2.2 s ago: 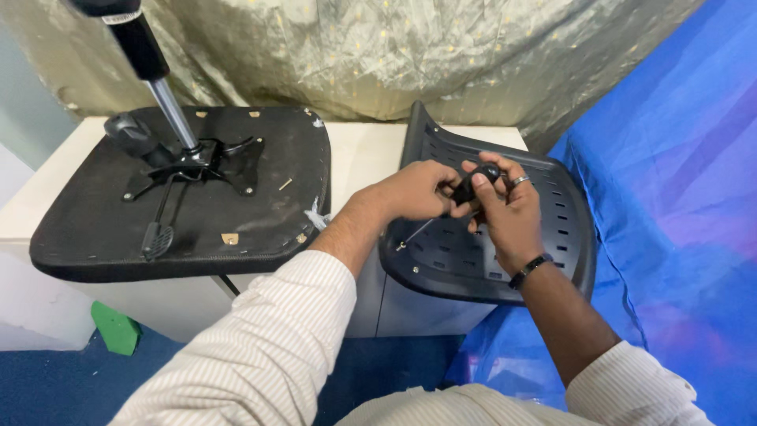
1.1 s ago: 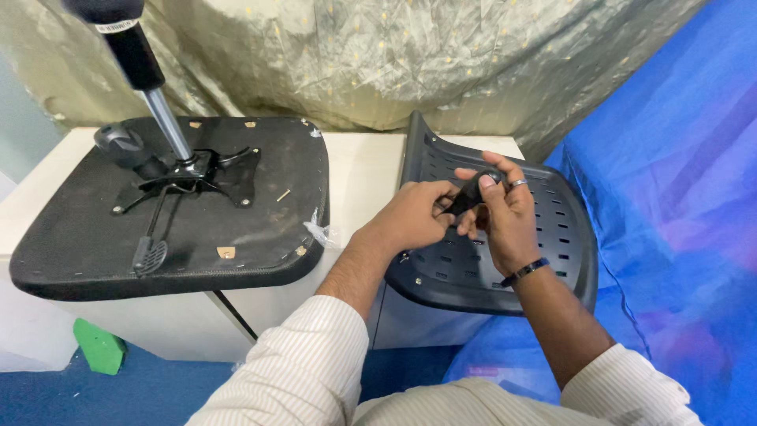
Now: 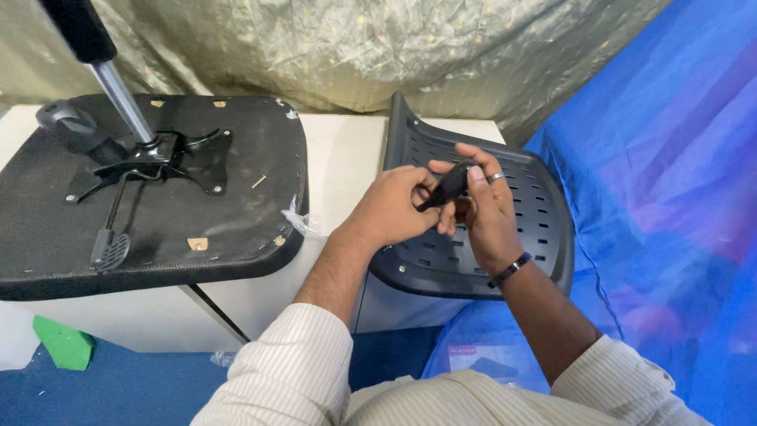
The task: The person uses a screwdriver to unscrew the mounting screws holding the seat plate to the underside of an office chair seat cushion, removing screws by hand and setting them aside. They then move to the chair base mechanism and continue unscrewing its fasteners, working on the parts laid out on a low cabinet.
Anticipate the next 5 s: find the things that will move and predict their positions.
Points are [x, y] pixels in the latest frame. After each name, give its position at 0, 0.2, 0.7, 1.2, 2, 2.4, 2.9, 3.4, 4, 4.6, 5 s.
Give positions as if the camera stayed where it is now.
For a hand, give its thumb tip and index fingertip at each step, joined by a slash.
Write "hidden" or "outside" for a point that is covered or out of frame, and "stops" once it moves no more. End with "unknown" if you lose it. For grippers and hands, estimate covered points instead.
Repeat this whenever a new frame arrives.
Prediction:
left hand: [437, 212]/[430, 192] [440, 219]/[431, 196] [437, 217]/[432, 201] [439, 218]/[439, 194] [433, 215]/[434, 188] [436, 214]/[436, 186] [438, 214]/[441, 179] [442, 220]/[436, 189] [434, 218]/[429, 193] [431, 219]/[430, 187] [433, 219]/[428, 200]
right hand: [475, 173]/[462, 160] [466, 166]/[466, 160] [473, 171]/[464, 167] [479, 171]/[468, 167] [474, 170]/[463, 152] [460, 171]/[465, 158] [473, 169]/[467, 163] [457, 175]/[473, 168] [449, 183]/[463, 163] [447, 174]/[455, 160] [453, 171]/[469, 163]

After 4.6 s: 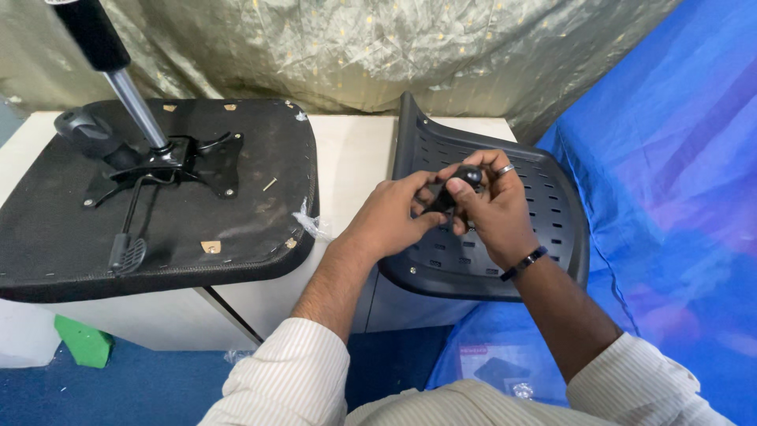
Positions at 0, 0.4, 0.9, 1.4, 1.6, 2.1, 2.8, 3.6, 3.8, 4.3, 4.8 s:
black-handled screwdriver: [445, 199] [452, 199] [449, 191] [444, 192] [447, 192] [442, 191] [439, 190] [433, 188] [431, 190] [436, 190] [436, 195]
left hand: [439, 219]/[438, 186] [441, 219]/[436, 199] [442, 211]/[437, 193] [441, 214]/[439, 176] [441, 211]/[439, 189] [437, 213]/[436, 191] [435, 209]/[441, 182] [426, 209]/[430, 183] [429, 215]/[431, 180] [428, 209]/[431, 180] [431, 218]/[429, 192]
right hand: [456, 173]/[464, 159] [462, 170]/[478, 162] [472, 175]/[469, 157] [466, 175]/[467, 155] [471, 171]/[477, 160] [471, 170]/[466, 154] [458, 175]/[466, 155] [445, 183]/[453, 142] [441, 187]/[458, 154] [452, 182]/[454, 162] [446, 181]/[456, 165]

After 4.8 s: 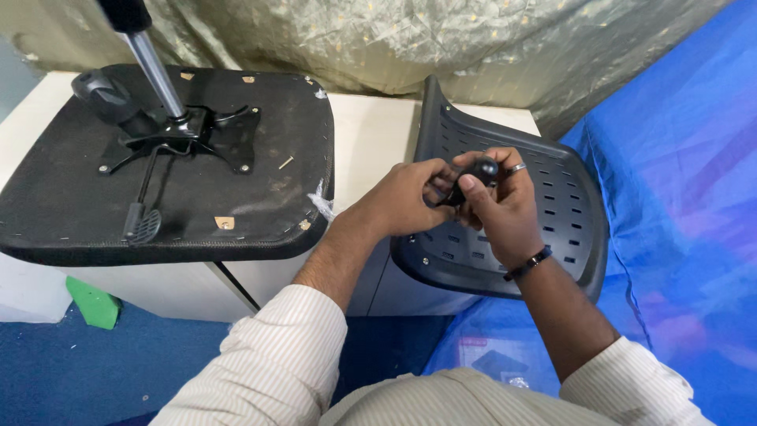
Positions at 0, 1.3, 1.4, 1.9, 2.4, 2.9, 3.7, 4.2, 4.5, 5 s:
right hand: [469, 178]/[481, 162] [482, 174]/[486, 157] [482, 175]/[487, 158] [479, 175]/[486, 150] [469, 184]/[482, 139] [470, 182]/[481, 140] [475, 180]/[484, 147] [456, 174]/[479, 150] stops

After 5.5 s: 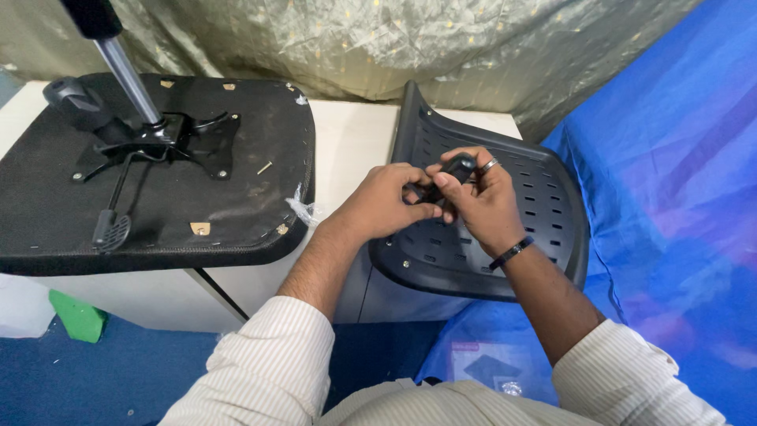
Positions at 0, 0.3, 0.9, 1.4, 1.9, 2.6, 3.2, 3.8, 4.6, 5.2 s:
black-handled screwdriver: [438, 187] [439, 181] [432, 179] [429, 205] [442, 209] [440, 211] [433, 205] [442, 182] [297, 183] [297, 187]
black office chair seat with gas lift and base: [153, 172] [153, 172] [153, 172] [153, 172] [153, 172] [153, 172] [153, 172] [153, 172] [75, 194] [123, 166]
left hand: [434, 211]/[427, 189] [435, 201]/[433, 184] [426, 199]/[424, 178] [392, 250]/[393, 239] [396, 256]/[391, 244] [395, 259]/[388, 244] [358, 320]/[345, 316] [257, 359]/[261, 379] [215, 227]/[234, 244] [184, 237]/[202, 255]
right hand: [441, 176]/[447, 161] [451, 169]/[450, 144] [429, 171]/[435, 146] [426, 191]/[444, 171] [451, 204]/[465, 189] [454, 212]/[456, 192] [435, 199]/[457, 170] [447, 123]/[436, 119] [263, 173]/[269, 160] [268, 202]/[287, 182]

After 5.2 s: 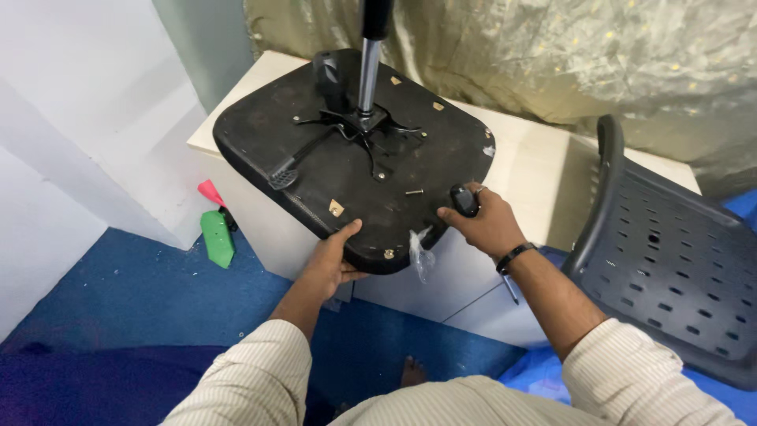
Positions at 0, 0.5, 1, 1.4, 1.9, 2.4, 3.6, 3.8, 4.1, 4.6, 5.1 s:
black-handled screwdriver: [468, 206] [460, 146] [454, 152] [467, 151] [488, 149] [517, 146] [500, 144] [498, 143] [501, 143] [512, 144] [518, 110]
left hand: [359, 222]/[354, 238] [351, 216]/[294, 209] [330, 220]/[279, 204] [302, 205]/[271, 185] [293, 191]/[242, 174] [464, 222]/[466, 191] [485, 192]/[479, 182] [509, 171]/[499, 159] [507, 164]/[497, 158] [504, 186]/[477, 160] [485, 207]/[447, 168]
right hand: [442, 213]/[457, 198] [452, 160]/[456, 134] [446, 169]/[457, 151] [442, 190]/[460, 180] [457, 184]/[470, 180] [523, 124]/[534, 95] [508, 138]/[511, 99] [508, 139]/[498, 97] [512, 134]/[503, 101] [516, 134]/[517, 93] [527, 98]/[547, 63]

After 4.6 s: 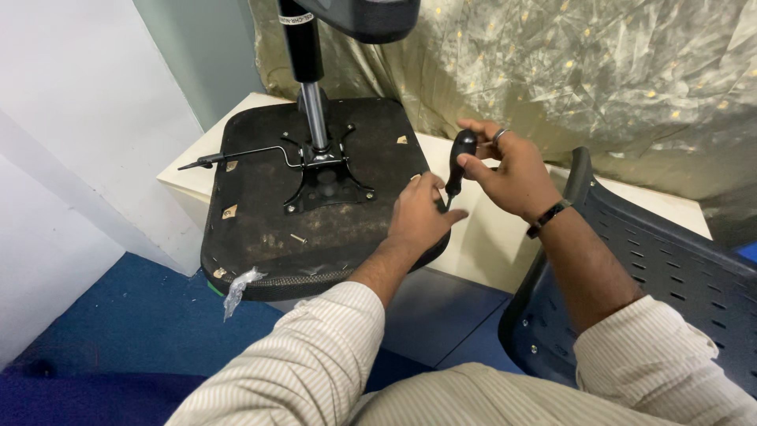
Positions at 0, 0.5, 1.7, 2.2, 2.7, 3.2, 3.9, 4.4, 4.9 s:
black-handled screwdriver: [457, 173] [470, 139] [446, 134] [448, 132] [441, 134] [433, 121] [435, 128] stops
left hand: [463, 215]/[436, 189] [450, 236]/[415, 196] [453, 236]/[417, 193] [453, 236]/[417, 195] [446, 203]/[419, 184] [441, 128]/[433, 117] [452, 141]/[435, 130] stops
right hand: [460, 163]/[460, 123] [478, 127]/[495, 93] [453, 125]/[451, 87] [454, 124]/[453, 87] [444, 126]/[448, 94] [432, 121]/[430, 99] [431, 111]/[443, 107] [447, 120]/[437, 116] [430, 117]/[437, 112]

